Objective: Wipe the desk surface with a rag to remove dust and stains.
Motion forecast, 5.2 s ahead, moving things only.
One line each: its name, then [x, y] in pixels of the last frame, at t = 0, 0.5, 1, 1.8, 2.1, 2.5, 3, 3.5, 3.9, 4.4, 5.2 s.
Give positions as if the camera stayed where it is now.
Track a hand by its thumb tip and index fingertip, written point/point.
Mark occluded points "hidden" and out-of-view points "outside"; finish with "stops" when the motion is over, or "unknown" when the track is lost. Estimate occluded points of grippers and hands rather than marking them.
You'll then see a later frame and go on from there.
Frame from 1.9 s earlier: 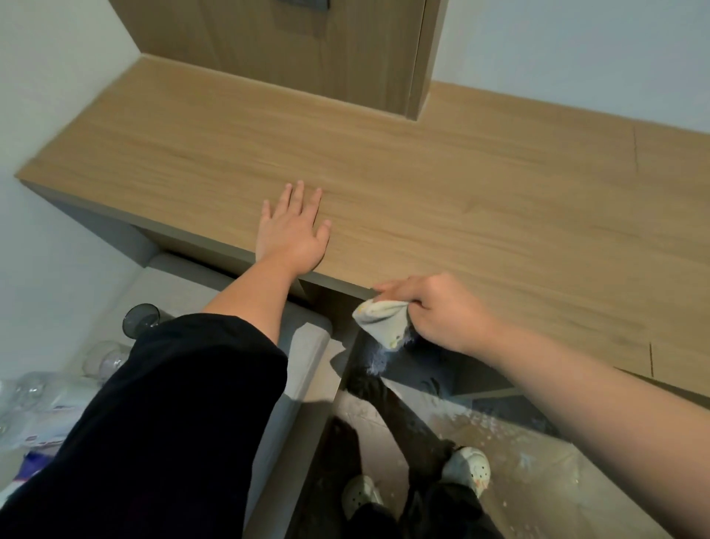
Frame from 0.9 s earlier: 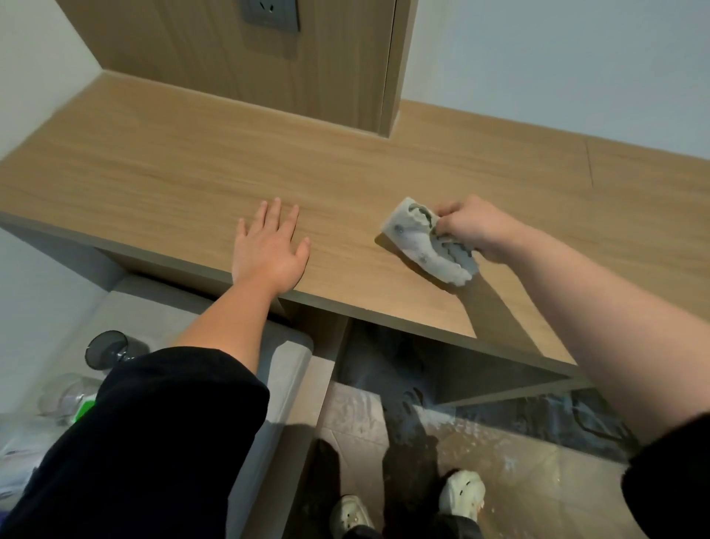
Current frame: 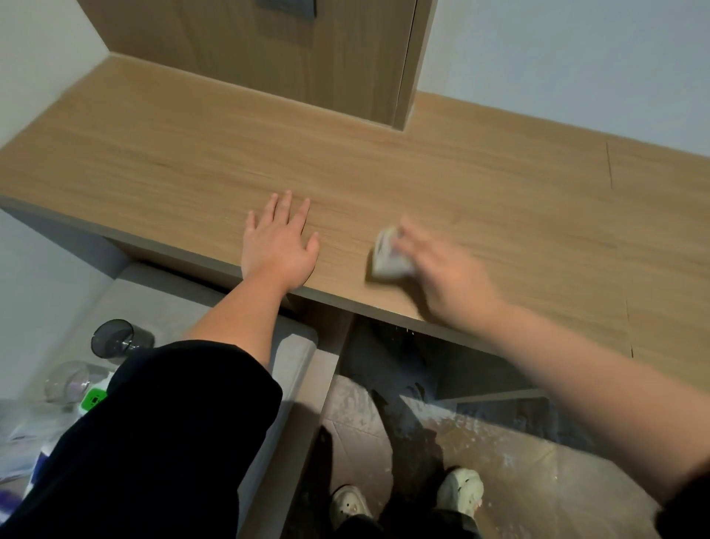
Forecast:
white patterned rag: [394, 256] [377, 329] [377, 178] [321, 187] [311, 212] [317, 271] [344, 284] [232, 199] [266, 235] [376, 282] [467, 272]
left hand: [314, 228]/[304, 192] [315, 228]/[304, 193] [300, 228]/[298, 186] [242, 223]/[229, 192] [241, 223]/[230, 192] [238, 221]/[218, 191] [346, 299]/[347, 251] [224, 224]/[227, 179] [280, 242]/[274, 219] [361, 297]/[384, 255] [471, 280]/[463, 214]
right hand: [409, 278]/[392, 235] [399, 344]/[355, 322] [385, 182]/[383, 154] [331, 199]/[318, 165] [312, 221]/[285, 193] [324, 245]/[326, 193] [407, 232]/[418, 204] [406, 231]/[415, 206] [407, 229]/[417, 202] [476, 251]/[483, 222] [518, 235]/[517, 216]

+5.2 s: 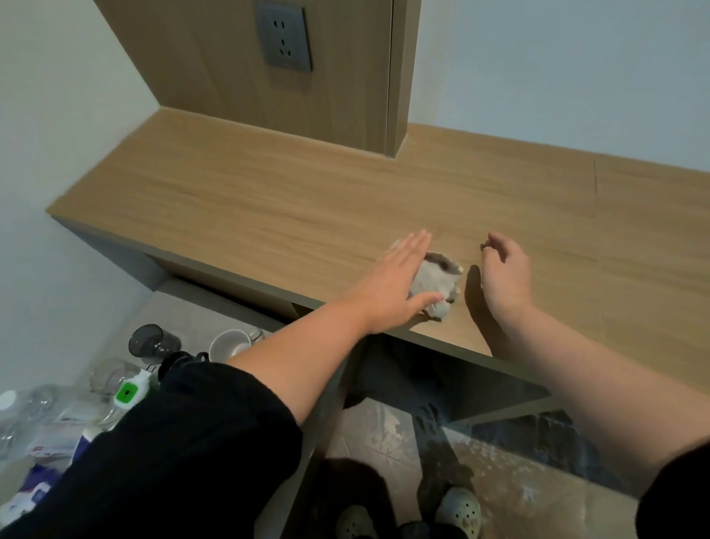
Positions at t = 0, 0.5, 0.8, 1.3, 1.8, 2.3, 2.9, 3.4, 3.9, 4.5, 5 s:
white patterned rag: [434, 280] [410, 269] [434, 212] [372, 329] [404, 306] [466, 300] [432, 240] [369, 207] [315, 285] [328, 253] [404, 200]
left hand: [437, 287]/[430, 229] [343, 252]/[332, 223] [342, 256]/[335, 225] [339, 256]/[335, 226] [337, 256]/[335, 226] [339, 254]/[335, 226] [323, 278]/[328, 247] [265, 253]/[256, 226] [270, 252]/[255, 224] [278, 256]/[263, 226] [277, 256]/[263, 225]
right hand: [490, 249]/[492, 232] [404, 285]/[385, 254] [439, 220]/[424, 191] [393, 351]/[350, 325] [410, 332]/[374, 295] [450, 320]/[441, 273] [417, 265]/[411, 223] [360, 220]/[346, 190] [333, 295]/[297, 271] [337, 266]/[314, 236] [367, 217]/[382, 192]

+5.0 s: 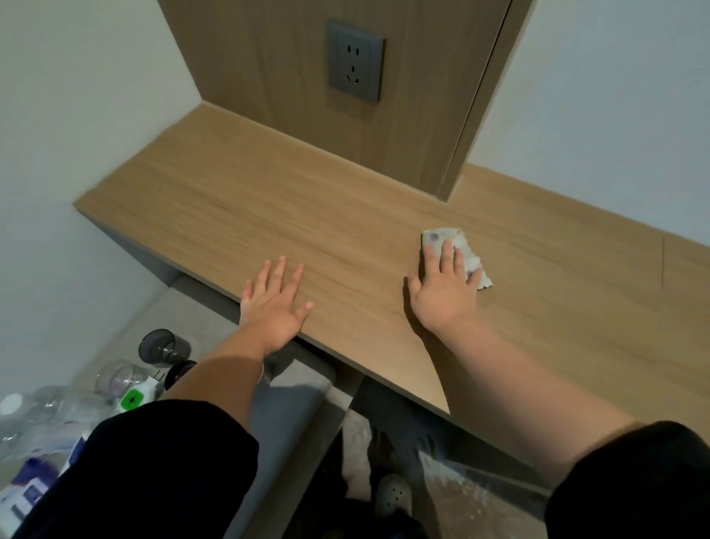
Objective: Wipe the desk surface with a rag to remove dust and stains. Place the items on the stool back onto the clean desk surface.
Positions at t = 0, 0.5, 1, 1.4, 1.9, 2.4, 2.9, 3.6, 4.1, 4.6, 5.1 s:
black mug: [190, 398] [190, 398] [190, 398] [213, 399] [181, 415] [217, 372] outside outside outside outside outside
white mug: [244, 370] [244, 370] [244, 370] [241, 373] [240, 383] [286, 371] outside outside outside outside outside
left hand: [310, 295]/[299, 258] [239, 348]/[231, 306] [196, 415]/[168, 376] [223, 412]/[211, 365] [189, 436]/[184, 375] [228, 410]/[229, 312] outside outside outside outside outside
right hand: [412, 270]/[431, 242] [295, 315]/[303, 270] [224, 392]/[220, 342] [237, 397]/[228, 349] [223, 413]/[231, 353] [244, 394]/[290, 306] outside outside outside outside outside

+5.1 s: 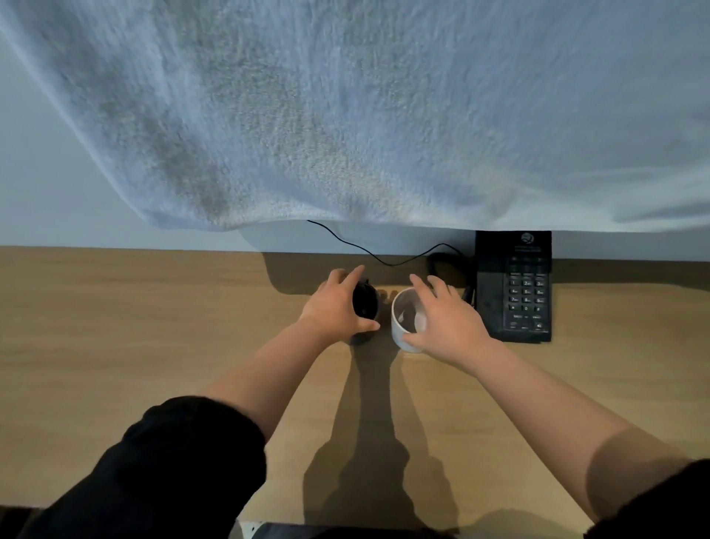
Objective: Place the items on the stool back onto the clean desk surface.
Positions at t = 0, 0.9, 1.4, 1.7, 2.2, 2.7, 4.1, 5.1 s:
black mug: [362, 308] [373, 264] stops
white mug: [412, 319] [416, 262] [415, 259] [422, 260] stops
left hand: [378, 325]/[361, 265] [385, 274]/[353, 249] [369, 275]/[347, 241] [321, 297]/[312, 251] outside outside outside outside
right hand: [399, 330]/[413, 270] [409, 270]/[423, 238] [406, 271]/[417, 237] [346, 289]/[358, 245] [30, 383]/[45, 321] outside outside outside

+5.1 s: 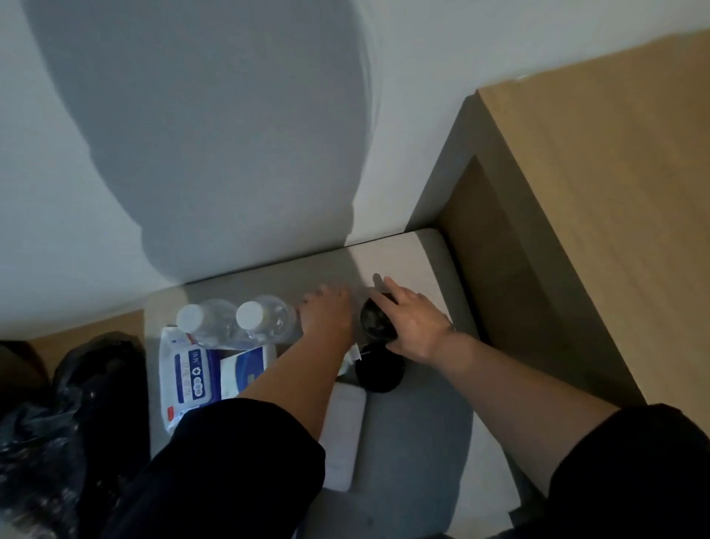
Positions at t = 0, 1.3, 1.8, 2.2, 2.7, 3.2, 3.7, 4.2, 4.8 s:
clear glass cup: [322, 309] outside hidden hidden hidden hidden hidden hidden hidden
dark tinted glass cup: [378, 318] outside hidden hidden hidden hidden hidden hidden hidden
left hand: [347, 324]/[341, 284] outside unknown
right hand: [390, 343]/[370, 286] outside unknown

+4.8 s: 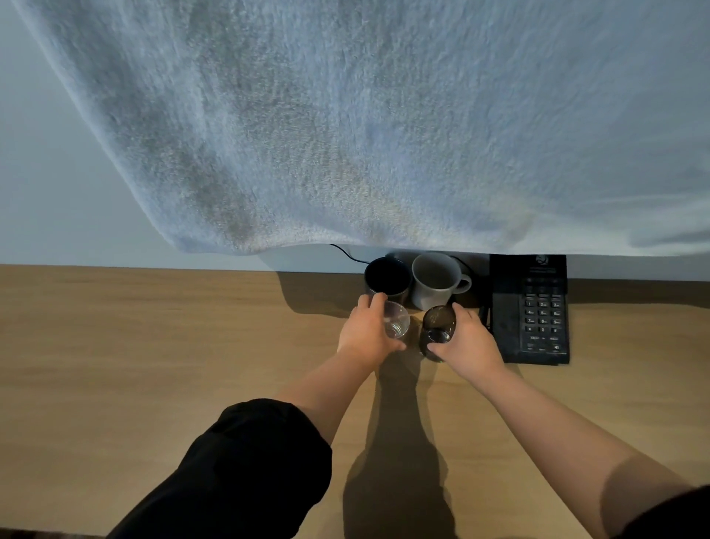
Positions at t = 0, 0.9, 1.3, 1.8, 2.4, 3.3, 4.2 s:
dark tinted glass cup: [438, 329] [435, 315] stops
left hand: [403, 342]/[385, 297] [404, 282]/[370, 260] [399, 296]/[385, 266] [381, 296]/[355, 270] [362, 286]/[361, 266] [368, 290]/[366, 305] [379, 305]/[374, 311]
right hand: [427, 343]/[454, 301] [423, 329]/[448, 296] [425, 330]/[447, 297] [427, 331]/[446, 296] [427, 333]/[446, 294] [428, 332]/[448, 292] [424, 326]/[449, 291]

